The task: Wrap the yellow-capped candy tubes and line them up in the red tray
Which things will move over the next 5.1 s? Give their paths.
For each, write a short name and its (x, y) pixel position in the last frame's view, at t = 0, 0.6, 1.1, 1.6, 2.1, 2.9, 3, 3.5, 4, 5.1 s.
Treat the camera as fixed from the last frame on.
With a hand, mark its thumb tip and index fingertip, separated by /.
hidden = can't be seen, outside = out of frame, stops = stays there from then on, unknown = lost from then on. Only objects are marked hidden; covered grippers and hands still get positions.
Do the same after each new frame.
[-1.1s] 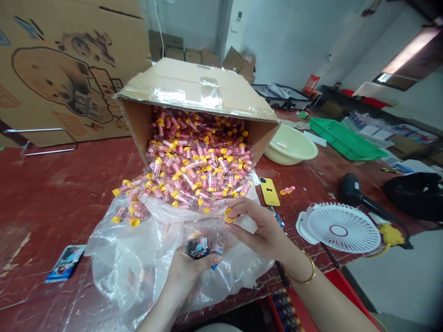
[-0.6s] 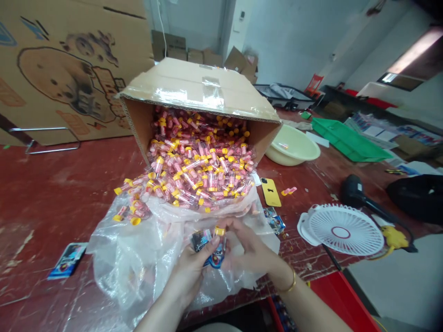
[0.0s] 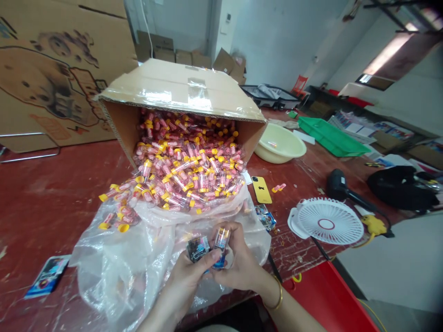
stack of blue printed wrapper sleeves: (199, 248) (223, 260) (225, 264) (210, 250) (182, 254) (201, 258) (200, 257) (199, 256) (197, 248) (212, 261)
yellow-capped pink candy tube: (221, 245) (292, 249) (283, 292) hidden hidden hidden hidden hidden hidden hidden
yellow-capped pink candy tube: hidden hidden hidden hidden (197, 198) (217, 227) (223, 221) (220, 226) (210, 251) (324, 282)
left hand: (219, 248)/(219, 241) (235, 251)/(233, 242) (244, 263)/(235, 248) (222, 250)/(216, 245) (192, 246)/(194, 253) (216, 250)/(220, 250) (217, 252)/(219, 252) (218, 258)/(214, 254) (213, 237)/(218, 239) (229, 255)/(227, 241)
right hand: (215, 268)/(222, 236) (303, 252)/(305, 249) (287, 278)/(288, 284) (288, 273)/(291, 271) (195, 201)/(194, 194) (215, 236)/(222, 211) (220, 232)/(227, 211) (219, 237)/(222, 227) (206, 285)/(212, 238) (328, 283)/(329, 283)

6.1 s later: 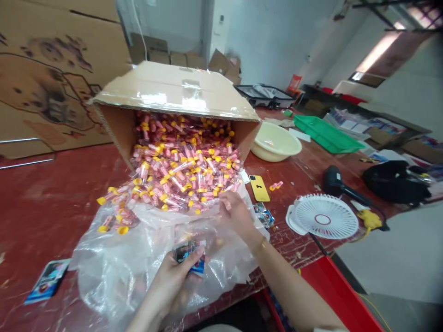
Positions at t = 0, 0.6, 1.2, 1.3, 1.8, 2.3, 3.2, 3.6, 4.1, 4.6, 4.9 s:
stack of blue printed wrapper sleeves: (190, 255) (185, 252) (190, 255) (190, 254) (189, 246) (195, 248) (215, 255) (213, 251) (204, 250) (176, 249) (185, 250)
yellow-capped pink candy tube: hidden (216, 211) (215, 219) (211, 223) (202, 247) (213, 248) (266, 243) (300, 312) hidden hidden hidden
yellow-capped pink candy tube: hidden hidden hidden hidden hidden hidden hidden hidden hidden (188, 202) (209, 208)
left hand: (206, 245)/(207, 250) (206, 251)/(203, 247) (210, 255)/(207, 246) (212, 254)/(208, 252) (206, 236)/(209, 234) (212, 244)/(215, 238) (227, 247)/(228, 241) (231, 247)/(226, 239) (217, 246)/(213, 244) (191, 245)/(191, 243) (199, 243)/(201, 241)
right hand: (224, 207)/(220, 202) (214, 216)/(216, 205) (211, 226)/(214, 220) (209, 231)/(212, 223) (200, 277)/(206, 234) (208, 273)/(214, 237) (278, 245)/(280, 240) (304, 303)/(308, 309) (297, 279)/(298, 273) (191, 204)/(184, 198) (212, 205)/(212, 200)

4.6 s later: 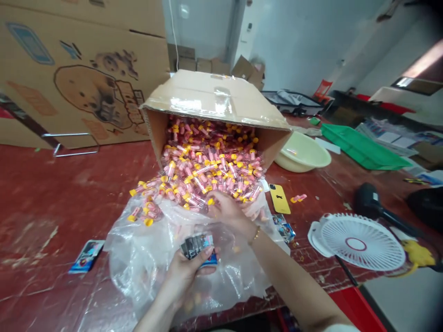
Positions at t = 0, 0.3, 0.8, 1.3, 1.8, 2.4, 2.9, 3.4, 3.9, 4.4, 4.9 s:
stack of blue printed wrapper sleeves: (199, 248) (207, 250) (206, 256) (208, 254) (210, 245) (211, 249) (224, 252) (228, 257) (214, 252) (210, 252) (208, 254)
yellow-capped pink candy tube: (210, 203) (233, 212) (231, 221) (228, 227) (223, 251) (231, 252) (310, 267) outside hidden hidden hidden
left hand: (214, 246)/(212, 244) (222, 246)/(222, 244) (225, 255)/(221, 249) (231, 262)/(222, 254) (226, 238)/(227, 234) (231, 251)/(231, 242) (236, 247)/(235, 245) (243, 252)/(237, 238) (230, 251)/(227, 248) (219, 244)/(222, 246) (226, 254)/(220, 243)
right hand: (212, 205)/(207, 199) (236, 210)/(236, 205) (237, 225)/(236, 221) (232, 233)/(228, 230) (211, 295)/(222, 239) (222, 274)/(232, 241) (323, 278)/(324, 276) outside (247, 219)/(241, 213) (235, 213)/(239, 204) (235, 226)/(241, 216)

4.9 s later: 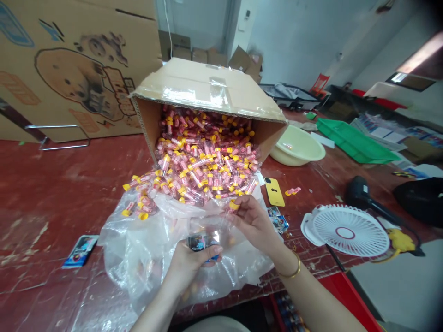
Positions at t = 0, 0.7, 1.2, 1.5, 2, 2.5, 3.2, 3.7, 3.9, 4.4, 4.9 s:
stack of blue printed wrapper sleeves: (203, 245) (206, 246) (208, 247) (204, 246) (210, 246) (212, 248) (230, 250) (209, 239) (201, 242) (191, 244) (197, 249)
yellow-capped pink candy tube: (230, 208) (225, 217) (220, 224) (220, 230) (229, 243) (230, 244) outside hidden hidden hidden hidden
yellow-capped pink candy tube: hidden hidden hidden hidden hidden hidden hidden hidden hidden (190, 198) (224, 214)
left hand: (221, 245)/(215, 235) (227, 253)/(219, 254) (229, 255)/(221, 255) (224, 242)/(223, 237) (229, 244)/(230, 240) (233, 249)/(231, 245) (248, 250)/(243, 236) (224, 236)/(222, 231) (216, 239)/(213, 235) (201, 237)/(205, 235) (213, 244)/(214, 243)
right hand: (230, 218)/(235, 208) (227, 227)/(225, 217) (223, 234)/(221, 225) (224, 231)/(227, 222) (219, 265)/(231, 231) (227, 262)/(236, 238) outside (301, 271)/(304, 267) (227, 208)/(221, 206) (197, 200)/(192, 195) (226, 223)/(230, 204)

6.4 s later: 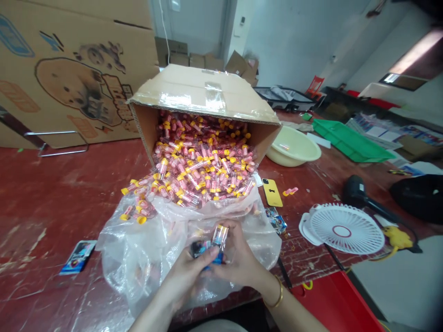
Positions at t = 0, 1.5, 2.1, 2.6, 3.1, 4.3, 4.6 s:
stack of blue printed wrapper sleeves: (202, 249) (235, 254) (218, 246) (191, 239) (196, 245) (197, 240) (200, 232)
yellow-capped pink candy tube: (219, 242) outside hidden hidden hidden hidden hidden
yellow-capped pink candy tube: hidden hidden hidden hidden (225, 175) (211, 242) (215, 242)
left hand: (218, 242)/(221, 242) (248, 253)/(245, 241) (229, 243)/(228, 239) (207, 237)/(203, 235) (209, 238)/(210, 239) (215, 233)/(215, 230) (216, 229)/(218, 226)
right hand: (208, 272)/(218, 231) outside (304, 279)/(304, 272) (220, 186)/(219, 173) (221, 180)/(221, 179) (215, 237)/(214, 226) (205, 269)/(214, 230)

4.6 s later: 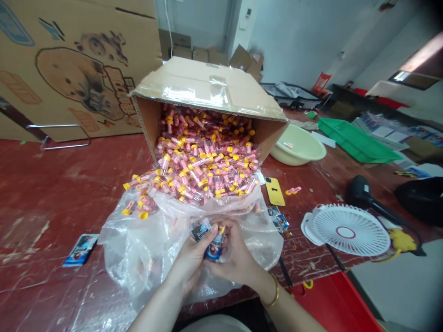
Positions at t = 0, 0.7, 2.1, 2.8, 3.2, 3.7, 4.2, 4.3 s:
stack of blue printed wrapper sleeves: (201, 230) (206, 240) (221, 251) (205, 243) stops
yellow-capped pink candy tube: hidden hidden hidden (225, 191) (220, 189) (225, 209) (229, 210) (229, 210)
left hand: (219, 227)/(220, 224) (227, 242)/(226, 231) (234, 250)/(231, 237) (216, 234)/(217, 235) (215, 237)/(216, 238) (224, 251)/(218, 249) (223, 247)/(219, 244) (224, 248)/(218, 243)
right hand: (206, 267)/(216, 228) (216, 263)/(226, 233) (305, 281)/(309, 273) (222, 193)/(220, 186) (219, 191)/(216, 184) (229, 214)/(231, 213) (229, 216)/(229, 214) (230, 218)/(230, 216)

